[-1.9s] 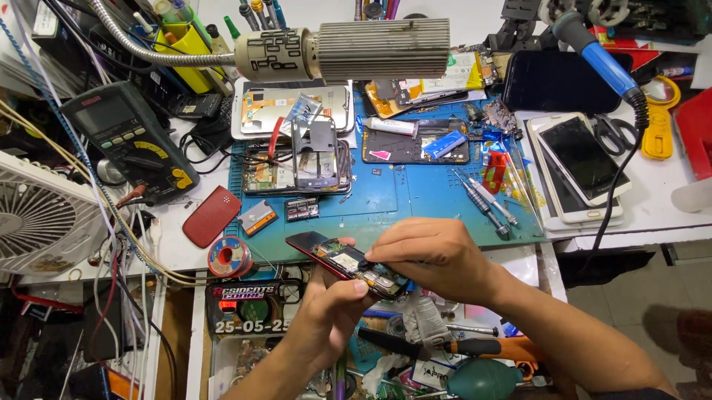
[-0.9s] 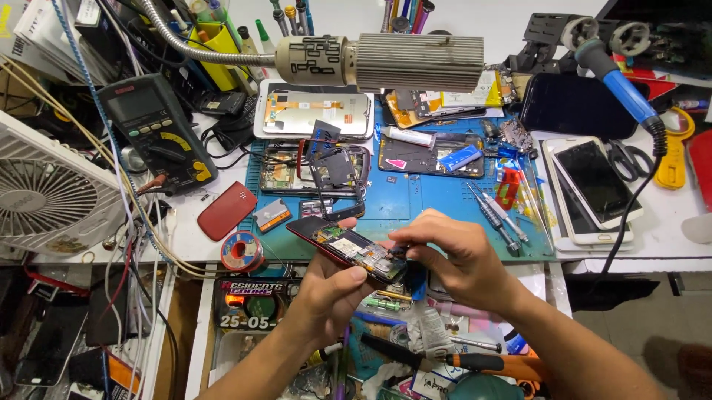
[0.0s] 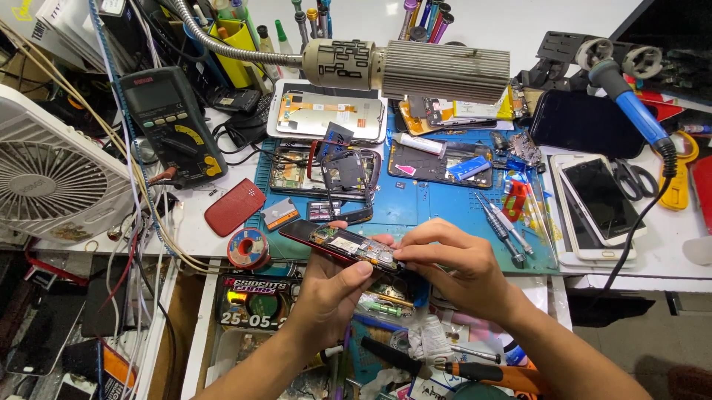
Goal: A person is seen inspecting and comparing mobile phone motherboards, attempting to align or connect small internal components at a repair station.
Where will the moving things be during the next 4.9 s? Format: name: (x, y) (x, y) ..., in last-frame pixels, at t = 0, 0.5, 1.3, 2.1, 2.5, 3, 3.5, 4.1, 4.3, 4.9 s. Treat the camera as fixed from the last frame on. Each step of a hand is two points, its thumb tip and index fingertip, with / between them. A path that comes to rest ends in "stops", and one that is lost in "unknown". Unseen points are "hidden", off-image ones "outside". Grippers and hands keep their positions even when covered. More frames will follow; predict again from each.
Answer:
opened red and black slider phone with exposed motherboard: (342, 246) (341, 248) (336, 269) (333, 308) (328, 312) (334, 306) (334, 306) (343, 302) (336, 252) (357, 248)
left hand: (367, 268)/(349, 227) (374, 278)/(346, 226) (383, 294)/(338, 236) (383, 330)/(322, 269) (381, 335)/(313, 265) (321, 253)/(387, 244) (380, 347)/(323, 265) (390, 330)/(344, 267) (375, 282)/(352, 233) (364, 255)/(373, 255)
right hand: (408, 265)/(398, 256) (414, 266)/(399, 261) (416, 273)/(402, 263) (424, 287)/(414, 256) (420, 291)/(411, 261) (418, 291)/(408, 265) (416, 290)/(408, 260) (418, 294)/(405, 258) (406, 279)/(402, 256) (413, 277)/(395, 259)

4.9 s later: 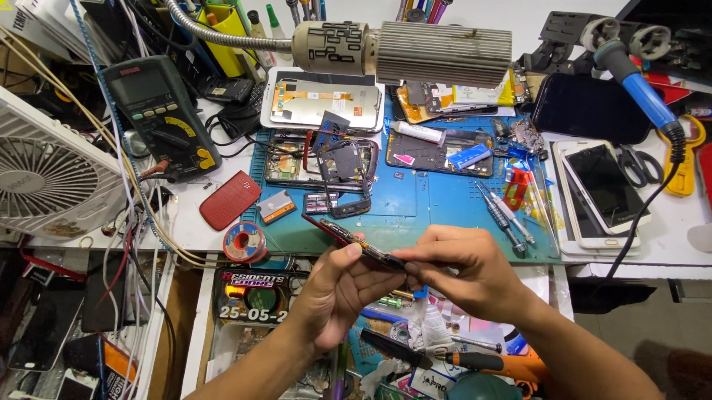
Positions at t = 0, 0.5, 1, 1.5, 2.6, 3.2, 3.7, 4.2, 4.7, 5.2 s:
small black plastic phone end piece: (390, 259) (392, 259) (395, 254) (390, 257) (391, 257) (389, 258) (397, 250) (414, 234) (410, 238) (407, 244)
left hand: (361, 248)/(371, 248) (360, 249)/(377, 250) (356, 248)/(371, 240) (355, 245)/(375, 242) (355, 244)/(370, 243) (356, 243)/(375, 248) (357, 244)/(389, 249) (358, 256)/(389, 252) (355, 257)/(385, 244) (353, 260)/(388, 247)
right hand: (412, 270)/(393, 253) (410, 265)/(391, 250) (409, 259)/(391, 250) (405, 265)/(392, 249) (401, 269)/(394, 251) (402, 274)/(392, 254) (411, 259)/(395, 252) (423, 238)/(406, 238) (420, 241)/(403, 243) (419, 250)/(398, 245)

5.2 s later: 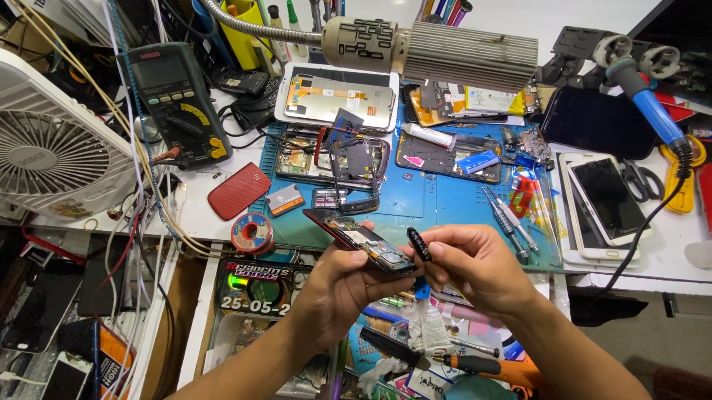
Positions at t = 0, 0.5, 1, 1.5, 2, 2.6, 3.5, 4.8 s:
opened red and black slider phone with exposed motherboard: (358, 241) (359, 247) (360, 257) (354, 255) (353, 247) (397, 290) (399, 304) (359, 257)
small black plastic phone end piece: (418, 243) (428, 244) (432, 242) (431, 237) (443, 224) (457, 209) (454, 211) (441, 229)
left hand: (366, 255)/(400, 245) (375, 277)/(371, 223) (394, 298)/(372, 213) (394, 295)/(361, 214) (388, 281)/(355, 210) (429, 336)/(405, 251) (430, 345)/(410, 267) (399, 291)/(362, 224)
right hand: (430, 250)/(408, 244) (435, 248)/(420, 246) (436, 248)/(427, 244) (438, 244)/(420, 238) (420, 260)/(405, 245) (460, 220)/(450, 206) (456, 221)/(447, 214) (440, 236)/(433, 224)

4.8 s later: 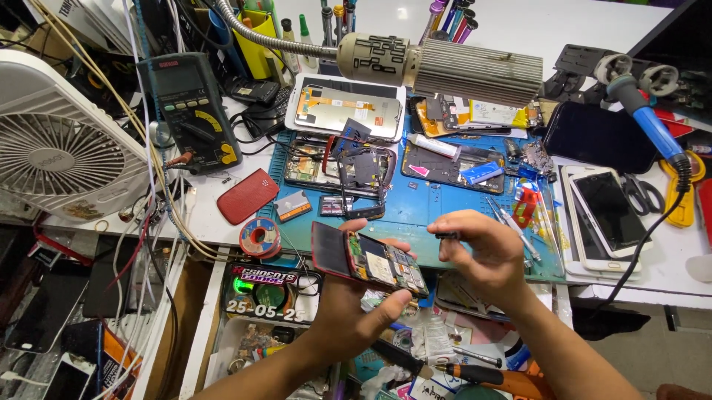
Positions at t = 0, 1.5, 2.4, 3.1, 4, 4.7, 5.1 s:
opened red and black slider phone with exposed motherboard: (367, 261) (378, 275) (374, 271) (364, 268) (372, 259) (374, 269) (376, 275)
small black plastic phone end piece: (446, 236) (449, 266) (452, 277) (459, 276) (459, 290) (457, 309) (454, 324)
left hand: (405, 295)/(370, 229) (405, 310)/(396, 252) (406, 315)/(394, 245) (401, 311)/(385, 244) (354, 268)/(393, 246) (352, 274)/(400, 257) (349, 278)/(405, 268)
right hand: (445, 243)/(439, 231) (461, 284)/(448, 276) (457, 290)/(456, 269) (454, 278)/(461, 266) (459, 296)/(453, 278) (445, 315)/(453, 294) (439, 328)/(450, 306)

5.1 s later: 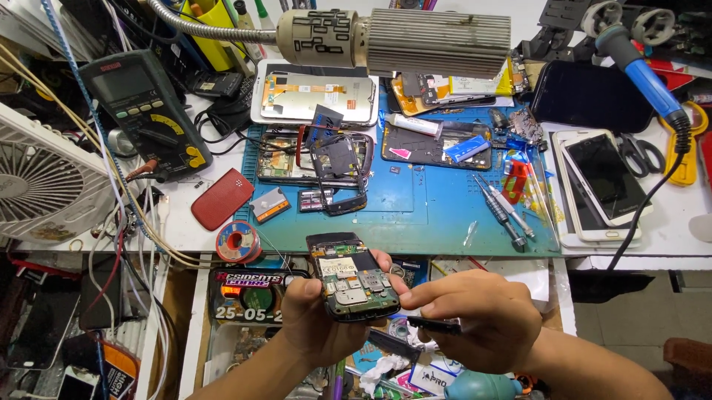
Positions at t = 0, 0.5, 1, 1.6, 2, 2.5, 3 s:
opened red and black slider phone with exposed motherboard: (352, 277) (343, 271) (326, 279) (321, 277) (325, 278) (339, 289) (348, 303)
small black plastic phone end piece: (434, 326) (441, 298) (438, 298) (420, 285) (415, 302) (422, 284) (421, 232)
left hand: (322, 284)/(384, 266) (328, 291)/(371, 253) (344, 318)/(356, 258) (358, 318)/(348, 257) (364, 323)/(353, 259) (389, 328)/(401, 288) (387, 322)/(351, 257)
right hand: (419, 331)/(429, 307) (442, 303)/(438, 282) (430, 301)/(440, 284) (424, 288)/(423, 270) (438, 297)/(418, 287) (450, 296)/(428, 277) (419, 250)/(417, 216)

